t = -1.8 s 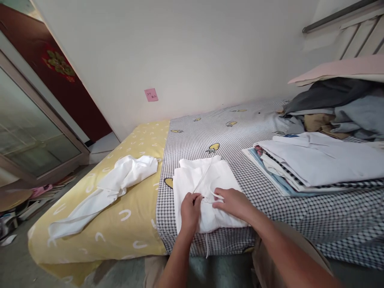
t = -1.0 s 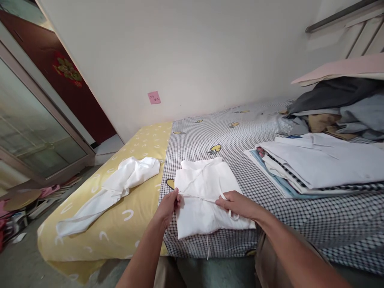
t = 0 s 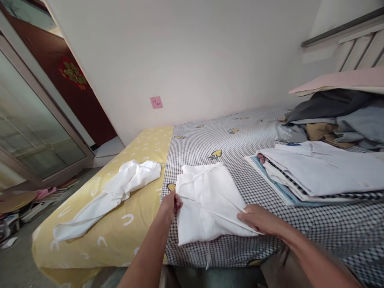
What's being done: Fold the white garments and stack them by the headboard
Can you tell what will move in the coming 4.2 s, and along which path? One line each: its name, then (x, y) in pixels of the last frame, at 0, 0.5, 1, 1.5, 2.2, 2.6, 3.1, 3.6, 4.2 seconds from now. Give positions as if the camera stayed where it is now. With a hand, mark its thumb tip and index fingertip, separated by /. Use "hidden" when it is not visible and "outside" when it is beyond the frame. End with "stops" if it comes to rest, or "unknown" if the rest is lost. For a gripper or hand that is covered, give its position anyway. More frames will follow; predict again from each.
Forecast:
left hand: (177, 185)/(175, 197) (147, 196)/(147, 197) (219, 214)/(219, 206) (189, 192)/(194, 197) (186, 192)/(190, 191) (200, 194)/(199, 192) (211, 188)/(207, 184) (203, 184)/(201, 186) (210, 185)/(207, 185)
right hand: (236, 215)/(251, 224) (256, 174)/(254, 192) (218, 176)/(220, 178) (233, 186)/(220, 178) (217, 195)/(216, 196) (218, 181)/(220, 187) (215, 181)/(216, 188) (218, 181)/(217, 187) (210, 183)/(212, 187)

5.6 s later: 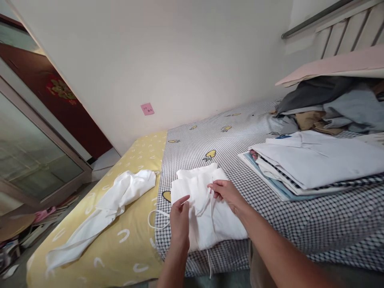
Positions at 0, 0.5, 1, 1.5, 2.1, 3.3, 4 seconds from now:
left hand: (189, 201)/(188, 197) (204, 200)/(203, 198) (204, 196)/(205, 198) (200, 196)/(201, 200) (194, 195)/(195, 200) (199, 198)/(197, 201) (198, 200)/(196, 202)
right hand: (208, 185)/(211, 190) (212, 181)/(214, 185) (206, 189)/(204, 191) (210, 193)/(205, 191) (210, 193)/(209, 194) (211, 197)/(207, 199) (208, 197)/(214, 199)

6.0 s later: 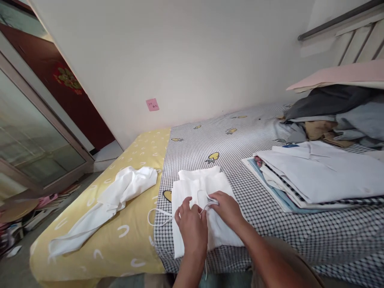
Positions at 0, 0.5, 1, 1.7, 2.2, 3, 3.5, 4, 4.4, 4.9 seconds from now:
left hand: (200, 211)/(202, 214) (195, 224)/(198, 228) (197, 224)/(198, 229) (190, 200)/(195, 198) (190, 202)/(195, 201) (195, 203)/(196, 194) (197, 204)/(197, 199) (195, 202)/(199, 196) (196, 205)/(197, 207) (192, 205)/(200, 199)
right hand: (212, 204)/(207, 197) (210, 214)/(206, 197) (210, 207)/(206, 197) (207, 204)/(204, 200) (206, 202)/(205, 204) (206, 202)/(206, 205) (207, 201)/(206, 203) (206, 201)/(206, 203) (206, 203)/(207, 204) (211, 207)/(207, 198)

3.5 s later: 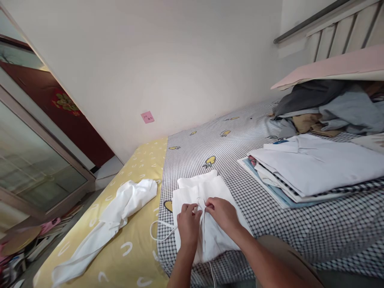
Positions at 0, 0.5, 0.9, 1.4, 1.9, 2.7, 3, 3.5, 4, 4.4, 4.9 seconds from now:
left hand: (198, 211)/(198, 206) (196, 210)/(199, 203) (197, 212)/(199, 215) (194, 213)/(201, 206) (192, 214)/(197, 207) (195, 212)/(201, 211) (198, 213)/(202, 213) (196, 212)/(198, 215) (198, 212)/(201, 213) stops

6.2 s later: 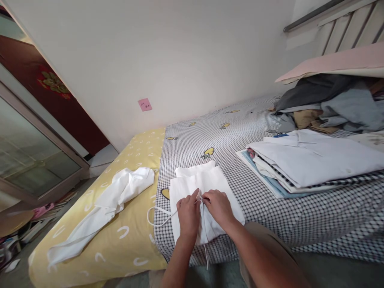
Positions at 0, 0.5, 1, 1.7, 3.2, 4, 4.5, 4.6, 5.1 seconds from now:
left hand: (196, 202)/(199, 192) (197, 202)/(199, 196) (194, 200)/(194, 204) (195, 204)/(197, 202) (197, 206)/(201, 205) (197, 208)/(202, 207) (197, 209)/(201, 205) (196, 209)/(200, 203) (197, 223)/(195, 224)

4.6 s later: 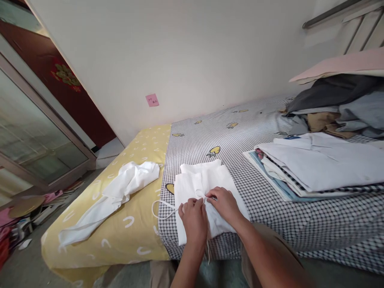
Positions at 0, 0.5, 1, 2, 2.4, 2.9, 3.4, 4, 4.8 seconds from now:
left hand: (200, 205)/(204, 200) (201, 218)/(199, 219) (198, 211)/(195, 206) (201, 204)/(201, 199) (202, 204)/(201, 191) (197, 206)/(197, 200) (192, 209)/(193, 208) (192, 210)/(196, 212) (200, 205)/(203, 210)

